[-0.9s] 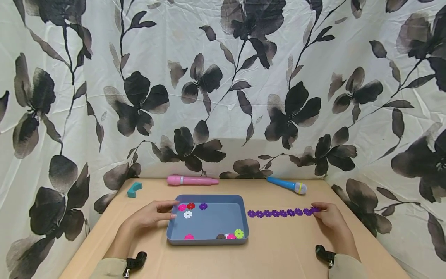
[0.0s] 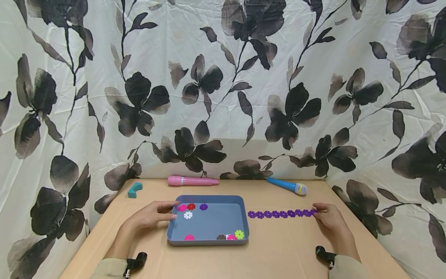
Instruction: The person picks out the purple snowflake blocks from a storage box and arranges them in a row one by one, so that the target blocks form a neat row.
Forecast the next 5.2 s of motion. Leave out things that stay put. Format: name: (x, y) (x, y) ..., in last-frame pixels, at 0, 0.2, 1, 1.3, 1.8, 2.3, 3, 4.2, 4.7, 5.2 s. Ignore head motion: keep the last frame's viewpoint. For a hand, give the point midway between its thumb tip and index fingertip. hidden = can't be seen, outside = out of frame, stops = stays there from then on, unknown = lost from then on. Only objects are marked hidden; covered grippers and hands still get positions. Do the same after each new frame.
purple snowflake block: (203, 207) (203, 207) (203, 207) (203, 207) (203, 207) (203, 207) (203, 207) hidden (220, 206) (233, 203)
right hand: (315, 210) (314, 204) (271, 191) (254, 193) (232, 200) (214, 206) (202, 211) (207, 216) (217, 209) (231, 205)

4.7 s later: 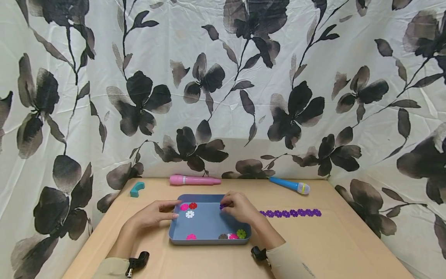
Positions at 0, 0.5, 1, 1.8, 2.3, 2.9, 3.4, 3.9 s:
purple snowflake block: (222, 206) (235, 203) (253, 194) (278, 188) (292, 190) (305, 192) (313, 198) (321, 205)
right hand: (219, 209) (233, 205) (252, 195) (278, 189) (292, 189) (307, 192) (315, 198) (323, 206)

